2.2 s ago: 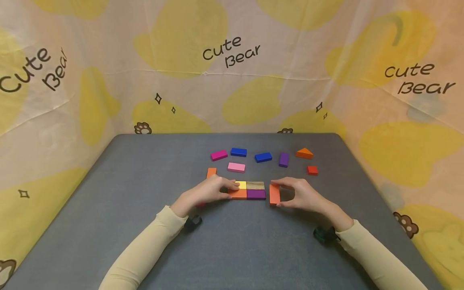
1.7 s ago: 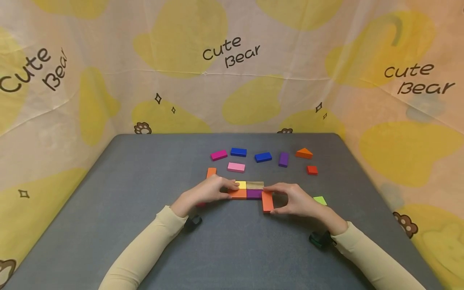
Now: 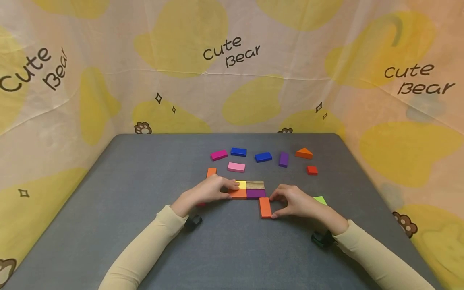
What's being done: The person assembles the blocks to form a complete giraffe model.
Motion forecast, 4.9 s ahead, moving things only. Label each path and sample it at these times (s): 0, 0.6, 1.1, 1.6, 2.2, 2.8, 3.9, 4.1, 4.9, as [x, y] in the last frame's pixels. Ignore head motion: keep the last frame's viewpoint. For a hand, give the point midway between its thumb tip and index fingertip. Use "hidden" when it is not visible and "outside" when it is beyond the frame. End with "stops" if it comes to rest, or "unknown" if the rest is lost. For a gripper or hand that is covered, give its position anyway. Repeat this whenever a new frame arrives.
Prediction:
left hand: [233, 193] [233, 193] [233, 193] [233, 194] [233, 194] [233, 194] [205, 189] [205, 184] [208, 176]
right hand: [268, 209] [266, 209] [265, 209] [265, 209] [260, 190] [254, 195] unknown

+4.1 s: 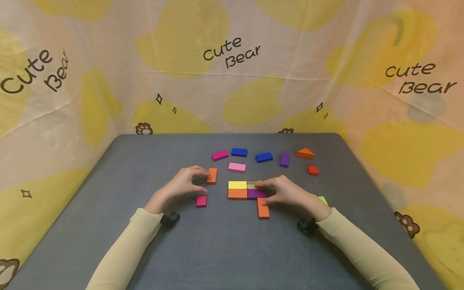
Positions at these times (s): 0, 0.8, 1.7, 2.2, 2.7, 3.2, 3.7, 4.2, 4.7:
orange rectangular block: [212, 176] [212, 176] [220, 180] [227, 199] [228, 205] stops
left hand: [206, 184] [208, 176] [215, 181] [223, 198] [224, 205] [224, 207] [221, 211] stops

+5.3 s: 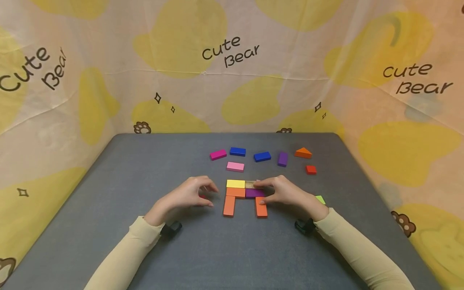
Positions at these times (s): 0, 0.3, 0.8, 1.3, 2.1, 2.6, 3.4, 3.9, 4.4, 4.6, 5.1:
pink square block: [200, 201] [200, 201] [200, 200] [214, 211] [225, 220] stops
left hand: [212, 200] [197, 202] [195, 203] [209, 213] [221, 221] [218, 221] [217, 224] [218, 223] stops

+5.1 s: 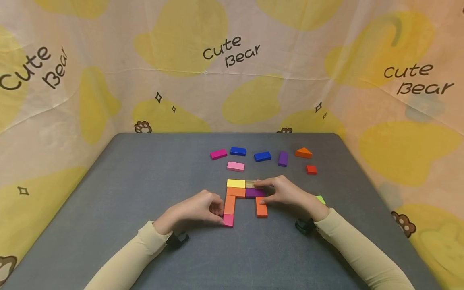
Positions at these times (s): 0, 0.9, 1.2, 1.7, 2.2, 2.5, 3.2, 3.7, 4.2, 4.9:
left hand: [220, 220] [229, 202] [229, 204] unknown

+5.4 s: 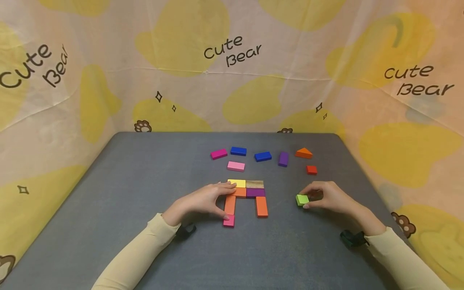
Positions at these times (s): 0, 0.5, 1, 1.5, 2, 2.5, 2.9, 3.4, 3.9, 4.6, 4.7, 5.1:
lime green square block: [302, 200] [284, 206] [271, 216] [265, 219] stops
right hand: [300, 203] [282, 209] [268, 219] [263, 222] [266, 223] stops

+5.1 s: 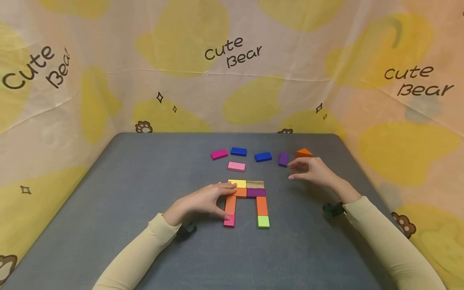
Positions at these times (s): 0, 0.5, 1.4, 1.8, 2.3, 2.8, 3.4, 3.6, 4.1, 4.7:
violet rectangular block: [283, 160] [283, 160] [284, 160] [284, 160] [284, 160] [284, 162] [276, 174] [274, 179] [271, 186] [271, 187]
right hand: [287, 173] [286, 162] [284, 159] [283, 159] [283, 160] [282, 162] [275, 175] [273, 181] [270, 188] [270, 190]

